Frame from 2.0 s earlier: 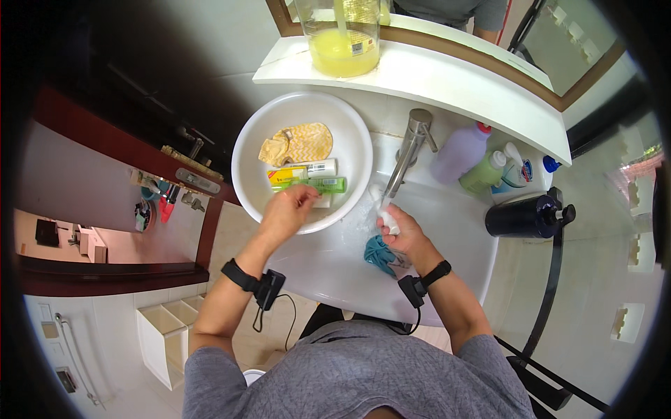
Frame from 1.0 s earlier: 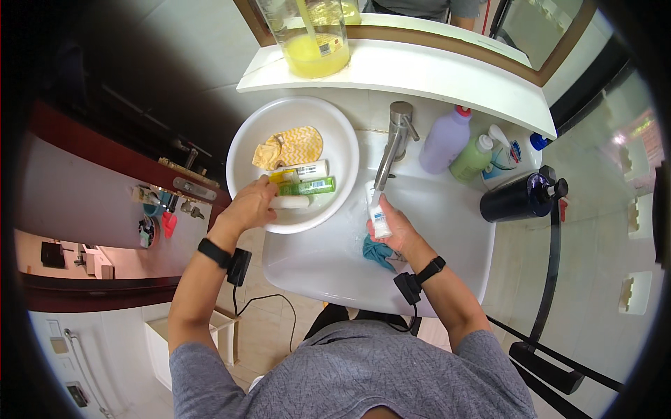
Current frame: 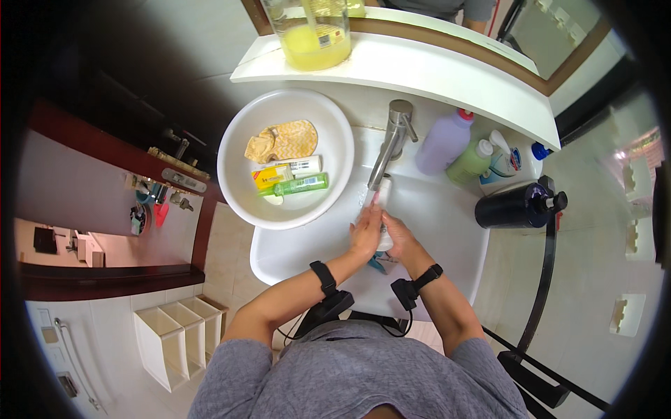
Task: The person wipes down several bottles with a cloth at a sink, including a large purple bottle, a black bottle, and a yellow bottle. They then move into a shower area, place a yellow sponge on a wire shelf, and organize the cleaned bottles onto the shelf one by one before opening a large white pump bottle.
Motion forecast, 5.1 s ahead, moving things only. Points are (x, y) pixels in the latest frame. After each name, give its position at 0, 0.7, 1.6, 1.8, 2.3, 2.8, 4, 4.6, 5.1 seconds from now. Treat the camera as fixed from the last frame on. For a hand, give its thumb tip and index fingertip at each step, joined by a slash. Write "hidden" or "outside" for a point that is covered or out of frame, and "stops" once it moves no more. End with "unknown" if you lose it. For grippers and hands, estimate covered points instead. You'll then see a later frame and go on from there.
white tube with pink label: (379, 217) (366, 226) (366, 233) (365, 233) (363, 235) (363, 234) hidden hidden hidden
green spray bottle: (297, 185) (297, 185) (297, 185) (297, 174) (288, 173) (284, 171) (355, 231) (373, 237) (371, 220)
white bottle with printed label: (298, 167) (298, 167) (298, 167) (298, 169) (294, 181) (292, 167) (366, 226) (365, 246) (359, 221)
left hand: (377, 210)/(371, 207) (359, 206)/(362, 210) (295, 190)/(303, 163) (291, 182)/(298, 162) (297, 180)/(301, 170) (287, 173)/(303, 158) (368, 216)/(372, 216) (364, 196)/(368, 200) (365, 218)/(355, 207)
right hand: (377, 209)/(367, 214) (362, 225)/(363, 214) (365, 228)/(364, 222) (365, 228)/(364, 222) (363, 229)/(363, 223) (365, 229)/(363, 223) (359, 237)/(372, 219) (370, 259)/(364, 243) (363, 231)/(357, 229)

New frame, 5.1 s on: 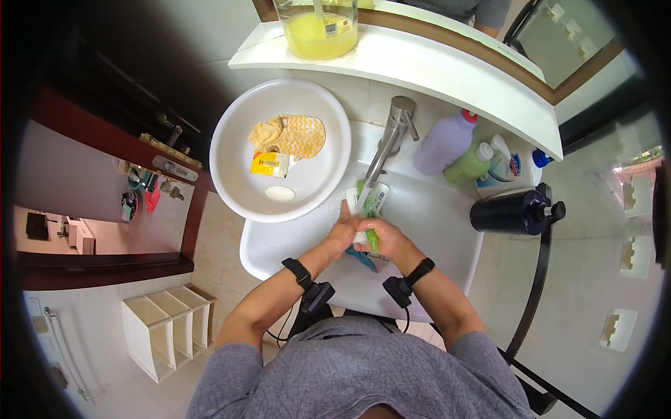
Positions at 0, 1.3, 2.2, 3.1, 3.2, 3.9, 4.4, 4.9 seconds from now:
green spray bottle: (368, 217) (362, 223) (353, 211) (358, 213) (357, 213) hidden hidden hidden
white bottle with printed label: (355, 217) (349, 229) (362, 223) (367, 230) stops
yellow zigzag bath mitt: (290, 135) (290, 135) (290, 135) (283, 127) (284, 129) (272, 133) (279, 123) (279, 123)
yellow sachet: (270, 163) (270, 163) (276, 165) (275, 165) (275, 165) (275, 165) (276, 169) (293, 157)
left hand: (361, 214)/(352, 201) (359, 208)/(359, 203) (276, 172)/(279, 159) (281, 154)/(274, 149) (286, 161)/(279, 155) (244, 118)/(242, 111) (274, 173)/(278, 162) (290, 167)/(288, 152)
right hand: (358, 227)/(352, 224) (357, 222)/(365, 215) (350, 216)/(354, 212) (355, 228)/(354, 221) (354, 229)/(353, 221) (356, 232)/(357, 225) stops

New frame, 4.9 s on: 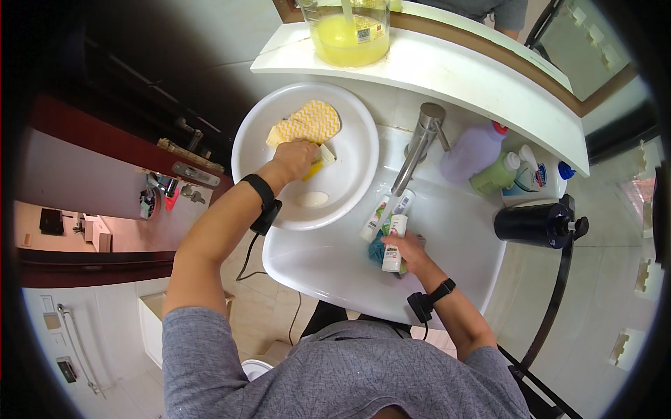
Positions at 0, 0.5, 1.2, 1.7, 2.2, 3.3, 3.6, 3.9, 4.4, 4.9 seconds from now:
white bottle with printed label: (394, 243) (395, 244) (391, 270) (384, 265) stops
yellow zigzag bath mitt: (306, 125) (313, 131) (399, 242) (390, 216) hidden (392, 242) (389, 239) (384, 225) (389, 222) (385, 238)
yellow sachet: (318, 162) (306, 174) stops
left hand: (314, 171)/(311, 156) (294, 148)/(289, 132) (371, 260)/(364, 238) (393, 239)/(394, 224) (401, 215)/(394, 223) (400, 207)/(391, 210) (383, 206)/(384, 203) (369, 203)/(373, 215) (382, 229)/(378, 212) (383, 200)/(374, 206)
right hand: (383, 240)/(384, 234) (383, 241)/(384, 234) (385, 251)/(385, 229) (406, 197)/(384, 198) (399, 208)/(384, 208) (399, 214)/(389, 215) (394, 206)/(380, 216) (402, 206)/(391, 211) (397, 200)/(389, 200) (385, 226)/(381, 224)

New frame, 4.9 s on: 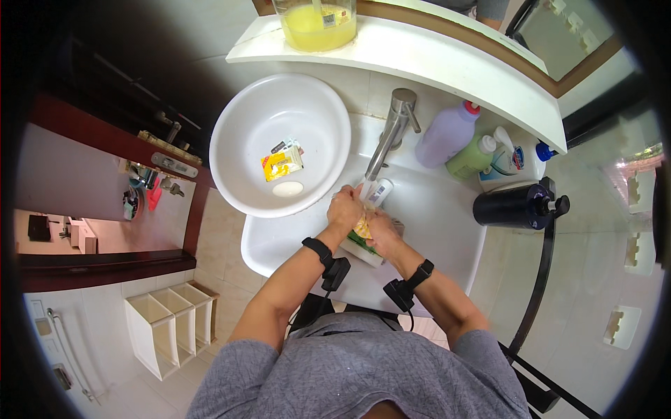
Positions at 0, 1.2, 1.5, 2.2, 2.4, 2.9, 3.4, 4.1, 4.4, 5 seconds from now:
yellow zigzag bath mitt: (363, 225) (369, 223) (381, 227) (415, 227) (405, 243) (382, 245) (367, 246) (396, 300) (410, 360) outside
left hand: (360, 188)/(352, 195) (363, 238)/(357, 214) (382, 219)/(377, 202) (399, 194)/(422, 198) (416, 215)/(420, 220) (408, 227)/(403, 223) (379, 224)/(374, 227) (371, 290)/(383, 275) (399, 331)/(411, 320) outside
right hand: (363, 215)/(359, 213) (408, 160)/(415, 133) (392, 211)/(380, 205) (420, 229)/(405, 232) (404, 233)/(393, 237) (378, 240)/(382, 240) (365, 252)/(378, 244) (413, 308)/(412, 295) (420, 378)/(426, 368) (417, 414)/(418, 410)

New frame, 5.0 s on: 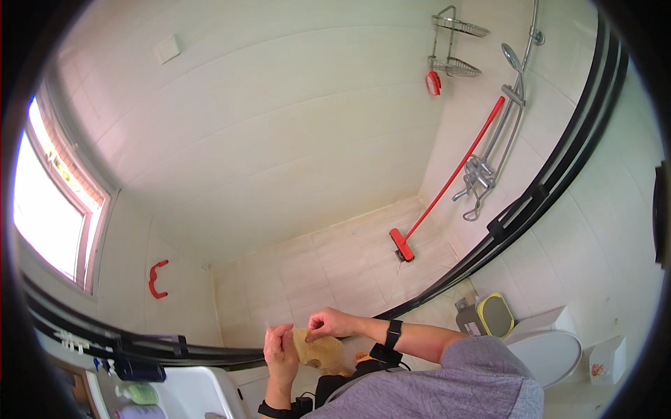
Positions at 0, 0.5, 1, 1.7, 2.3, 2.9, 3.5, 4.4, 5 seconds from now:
yellow zigzag bath mitt: (320, 352) (315, 281) (308, 190) (385, 117) (452, 78) (449, 76) (450, 83) stops
left hand: (287, 332)/(289, 328) (287, 266)/(284, 259) (308, 214)/(309, 215) (356, 148)/(355, 150) (318, 205)/(315, 209) (319, 217)/(315, 218) (326, 221)/(321, 221) (312, 304)/(309, 307) (326, 403)/(320, 410)
right hand: (308, 340)/(312, 334) (325, 277)/(321, 278) (323, 201)/(318, 206) (389, 134)/(384, 137) (455, 86)/(453, 90) (447, 87)/(448, 91) (456, 99)/(456, 101) (360, 239)/(361, 242) (300, 360)/(295, 359)

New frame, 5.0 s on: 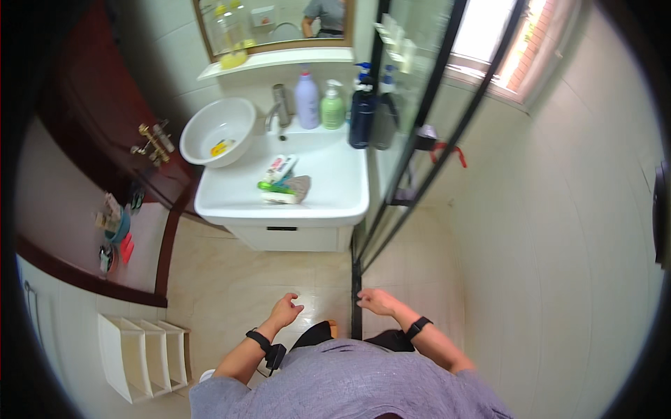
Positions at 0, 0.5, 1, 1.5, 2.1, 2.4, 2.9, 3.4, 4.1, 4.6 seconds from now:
white tube with blue label: (285, 169) (285, 169) (285, 169) (285, 169) (285, 168) (285, 173) hidden hidden (498, 354) (531, 344)
white tube with pink label: (275, 168) (275, 168) (275, 168) (275, 168) (275, 168) (283, 167) (296, 166) (376, 275) (487, 352) (514, 339)
green spray bottle: (276, 189) (276, 189) (276, 189) (283, 202) (264, 174) (269, 179) (281, 172) (374, 253) (473, 318) (500, 317)
white bottle with printed label: (278, 197) (278, 197) (278, 197) (284, 212) (266, 188) (275, 182) (281, 184) (347, 266) (454, 320) (492, 307)
gray cloth: (300, 186) (303, 193) (305, 198) (308, 203) (310, 195) (311, 191) (311, 191) (311, 191) hidden hidden
left hand: (303, 308)/(295, 297) (259, 279)/(255, 275) (269, 204)/(268, 195) (281, 212)/(287, 206) (270, 187)/(264, 187) (278, 182)/(274, 183) (283, 195)/(285, 178) (346, 279)/(365, 265) (462, 326)/(470, 323) (503, 302)/(507, 311)
right hand: (361, 304)/(361, 296) (295, 192)/(295, 185) (298, 207)/(290, 195) (303, 197)/(305, 195) (285, 178)/(293, 181) (282, 182)/(293, 184) (290, 174)/(295, 176) (381, 273)/(370, 261) (477, 351)/(481, 347) (504, 334)/(505, 330)

